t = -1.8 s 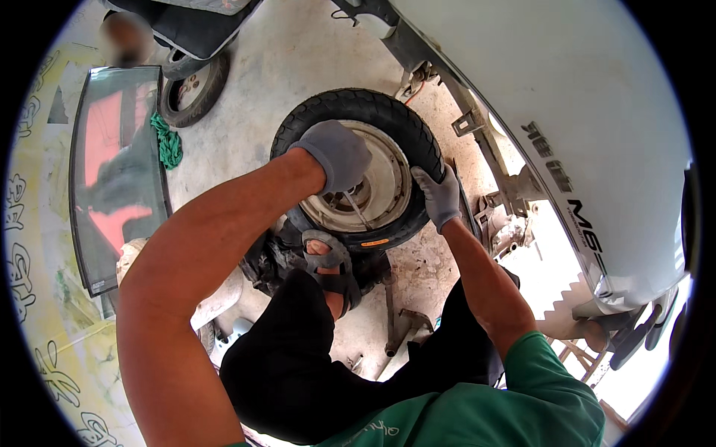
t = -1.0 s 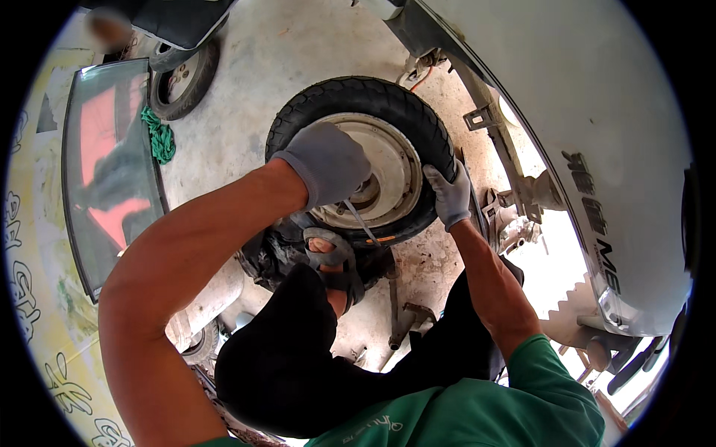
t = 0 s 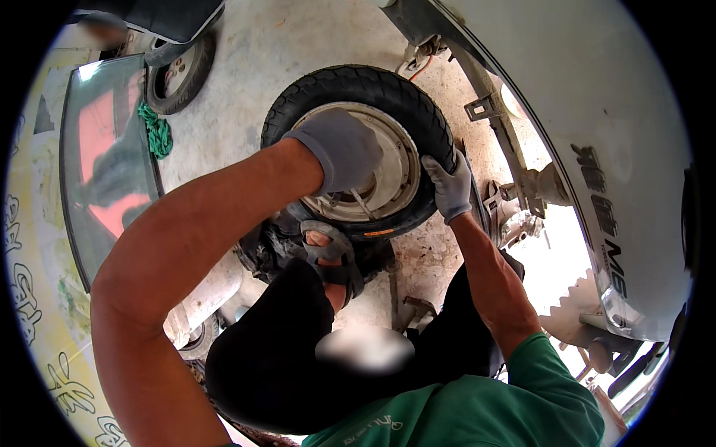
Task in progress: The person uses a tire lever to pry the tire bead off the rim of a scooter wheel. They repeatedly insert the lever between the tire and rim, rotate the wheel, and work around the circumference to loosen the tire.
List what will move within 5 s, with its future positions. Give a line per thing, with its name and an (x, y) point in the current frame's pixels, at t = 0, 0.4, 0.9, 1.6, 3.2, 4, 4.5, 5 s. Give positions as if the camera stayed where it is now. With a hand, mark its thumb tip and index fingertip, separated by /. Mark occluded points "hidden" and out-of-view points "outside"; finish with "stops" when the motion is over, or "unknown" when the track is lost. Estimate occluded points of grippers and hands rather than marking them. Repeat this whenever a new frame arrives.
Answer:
metal tire lever with red handle: (357, 197) (357, 194) (354, 189) (350, 189) (274, 239) (289, 239) stops
left hand: (358, 163)/(348, 162) (361, 157)/(351, 156) (354, 162)/(344, 157) (363, 163)/(344, 151) (268, 257)/(277, 264) (335, 111)/(325, 63) (342, 112)/(347, 72) (345, 114)/(349, 73)
right hand: (427, 157)/(438, 147) (430, 159)/(440, 149) (422, 158)/(436, 149) (415, 153)/(435, 146) (422, 149)/(431, 142) (404, 130)/(427, 100) (401, 138)/(430, 101) (393, 131)/(422, 92)

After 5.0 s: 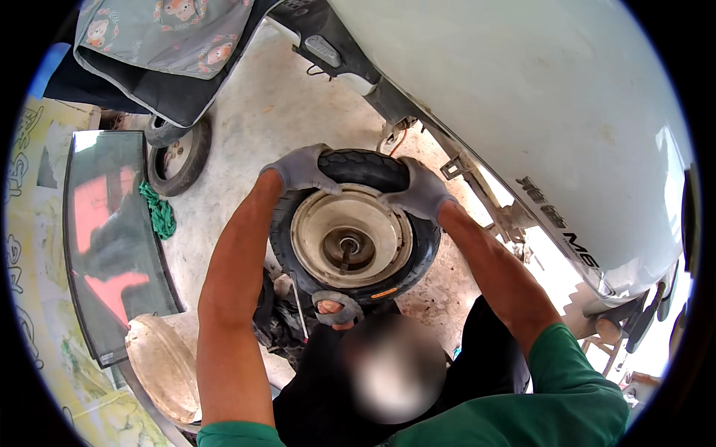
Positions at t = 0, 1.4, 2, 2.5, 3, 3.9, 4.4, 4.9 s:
metal tire lever with red handle: (300, 312) (300, 312) (300, 312) (300, 312) (300, 312) (282, 294) (311, 304) (329, 278)
left hand: (338, 193)/(335, 155) (340, 199)/(331, 161) (328, 197)/(326, 167) (330, 201)/(316, 175) (330, 196)/(314, 169) (292, 308)/(292, 305) (293, 307)/(291, 300) (307, 285)/(308, 277)
right hand: (381, 202)/(399, 161) (360, 197)/(368, 161) (356, 192)/(361, 152) (359, 195)/(365, 154) (357, 189)/(365, 148) (419, 229)/(418, 215) (422, 216)/(422, 205) (415, 215)/(415, 203)

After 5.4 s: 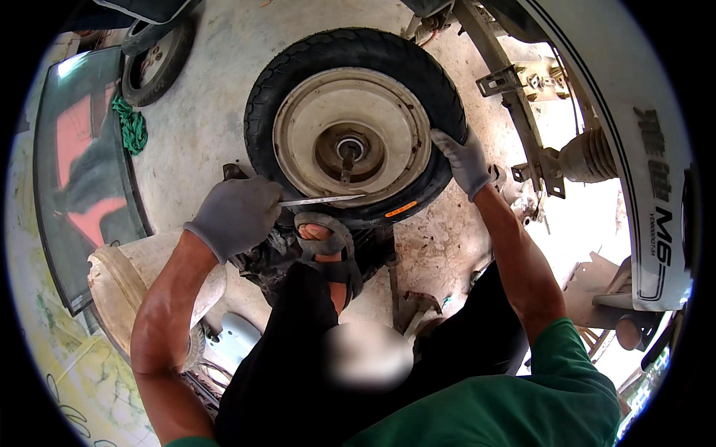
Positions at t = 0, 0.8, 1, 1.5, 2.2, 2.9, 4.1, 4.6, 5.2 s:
metal tire lever with red handle: (307, 201) (322, 188) (327, 185) (329, 182) (331, 184) (370, 186) (376, 154) (391, 158) (403, 168)
left hand: (275, 206)/(274, 197) (287, 189)/(276, 187) (294, 182)/(278, 175) (306, 183)/(283, 172) (302, 186)/(282, 180) (326, 193)/(308, 186) (335, 156)/(324, 135) (339, 152)/(326, 136) (348, 157)/(320, 143)

